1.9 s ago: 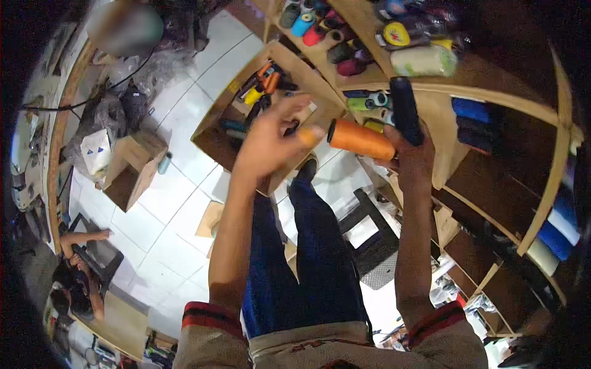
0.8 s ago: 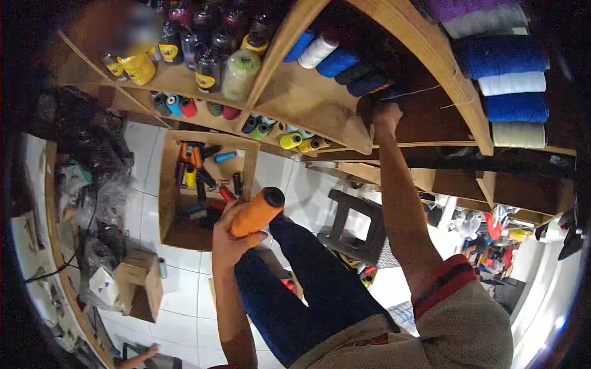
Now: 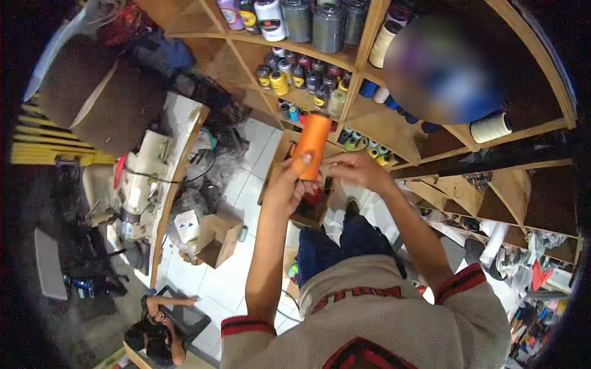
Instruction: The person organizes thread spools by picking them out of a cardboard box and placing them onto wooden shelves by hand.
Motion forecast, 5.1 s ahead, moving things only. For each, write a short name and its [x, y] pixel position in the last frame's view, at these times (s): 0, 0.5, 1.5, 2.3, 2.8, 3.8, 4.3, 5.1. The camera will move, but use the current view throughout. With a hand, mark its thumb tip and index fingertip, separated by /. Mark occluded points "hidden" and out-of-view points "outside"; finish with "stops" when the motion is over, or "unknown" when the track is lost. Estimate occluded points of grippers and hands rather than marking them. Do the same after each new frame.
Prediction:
large orange thread spool: [311, 146] [358, 168] [353, 185] [365, 169] [359, 103] hidden hidden hidden
left hand: [307, 156]/[314, 157] [349, 190]/[336, 181] [346, 195]/[336, 178] [315, 210]/[309, 203] [300, 242]/[290, 238] [299, 151]/[295, 150] [311, 170]/[307, 165] [317, 188]/[312, 188]
right hand: [333, 169]/[326, 163] [368, 181]/[369, 175] [349, 172]/[350, 154] [374, 163]/[375, 149] [360, 91]/[368, 81] [301, 149]/[302, 144] [295, 153]/[297, 148] [313, 172]/[317, 167]

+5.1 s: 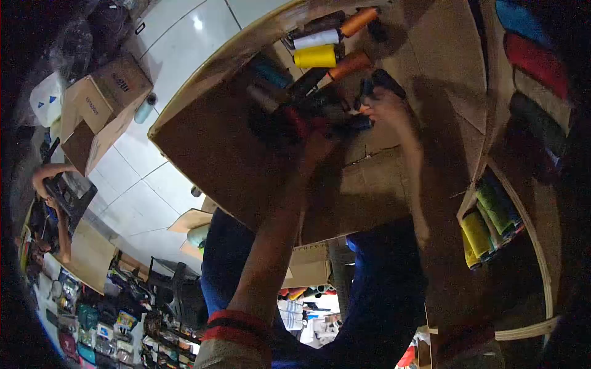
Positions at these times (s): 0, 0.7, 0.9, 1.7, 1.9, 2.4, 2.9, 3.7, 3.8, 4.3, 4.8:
small dark blue thread spool: [367, 90] [369, 263] outside outside outside hidden hidden hidden hidden hidden hidden
small gray thread spool: [356, 124] [344, 300] outside outside outside outside outside hidden hidden hidden hidden
left hand: [339, 138]/[328, 121] [351, 299]/[361, 272] outside outside outside outside outside outside outside outside outside
right hand: [361, 99]/[371, 92] [357, 277]/[364, 263] outside outside outside outside outside outside outside outside/[462, 368] outside

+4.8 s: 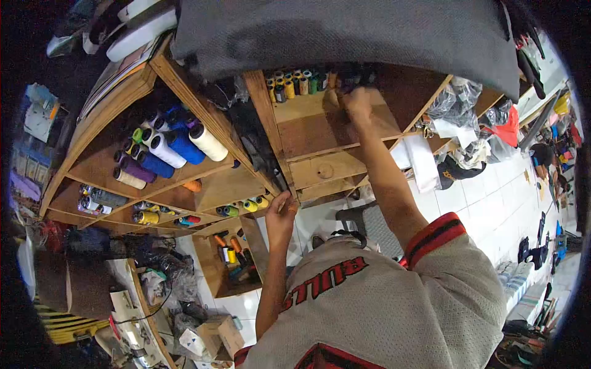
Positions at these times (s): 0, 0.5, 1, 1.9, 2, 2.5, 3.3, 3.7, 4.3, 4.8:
yellow thread spool: [232, 256] [232, 256] [232, 256] [230, 254] [233, 253] [240, 252] [257, 264] [252, 263] [224, 274] hidden
black thread spool: [239, 231] [239, 231] [239, 231] [239, 232] [235, 234] [240, 236] [243, 240] [240, 242] [201, 262] [186, 270]
light blue thread spool: [249, 233] [249, 233] [249, 233] [249, 233] [249, 233] [249, 237] hidden hidden hidden [202, 280]
orange thread spool with dark core: [253, 237] [253, 237] [253, 237] [253, 237] [253, 237] [252, 239] [255, 241] [252, 243] [215, 270] [202, 287]
left hand: [295, 205]/[290, 195] [279, 221]/[274, 212] [223, 276]/[222, 271] [230, 258]/[223, 257] [231, 256]/[224, 254] [234, 253]/[229, 255] [241, 266]/[246, 264] [237, 265]/[241, 262] [209, 274]/[213, 272] [195, 292]/[207, 281]
right hand: [340, 91]/[350, 96] [340, 96]/[344, 94] [225, 270]/[228, 270] [252, 231]/[238, 231] [249, 236]/[235, 232] [250, 235]/[239, 237] [252, 240]/[247, 242] [251, 240]/[241, 244] [211, 273]/[204, 263] [196, 288]/[185, 275]

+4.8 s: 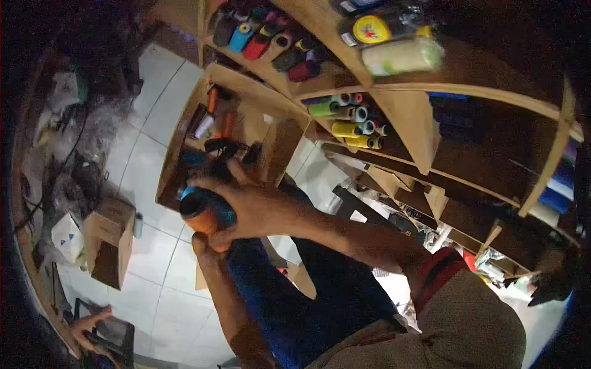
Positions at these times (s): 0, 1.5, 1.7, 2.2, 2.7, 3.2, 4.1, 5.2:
yellow thread spool: hidden [423, 209] [413, 205] [422, 193] [455, 147] [442, 99] stops
black thread spool: [220, 173] [440, 77] stops
light blue thread spool: [211, 201] [367, 216] [357, 214] [365, 199] [393, 207] [380, 210] [416, 160] [449, 108]
orange thread spool with dark core: [203, 220] [355, 248] [344, 244] [348, 223] [373, 226] [361, 225] [390, 208] [351, 198]
left hand: [193, 237]/[206, 199] [374, 293]/[377, 182] [365, 289]/[363, 176] [368, 204]/[363, 163] [391, 270]/[409, 174] [374, 257]/[392, 180] [408, 249]/[404, 171] [379, 213]/[362, 162]
right hand: [221, 242]/[196, 178] [435, 89]/[447, 89] [431, 92]/[440, 90] [428, 214]/[410, 181] [463, 149]/[442, 138] [448, 109]/[437, 102] [427, 195]/[427, 171] [449, 119]/[449, 119]

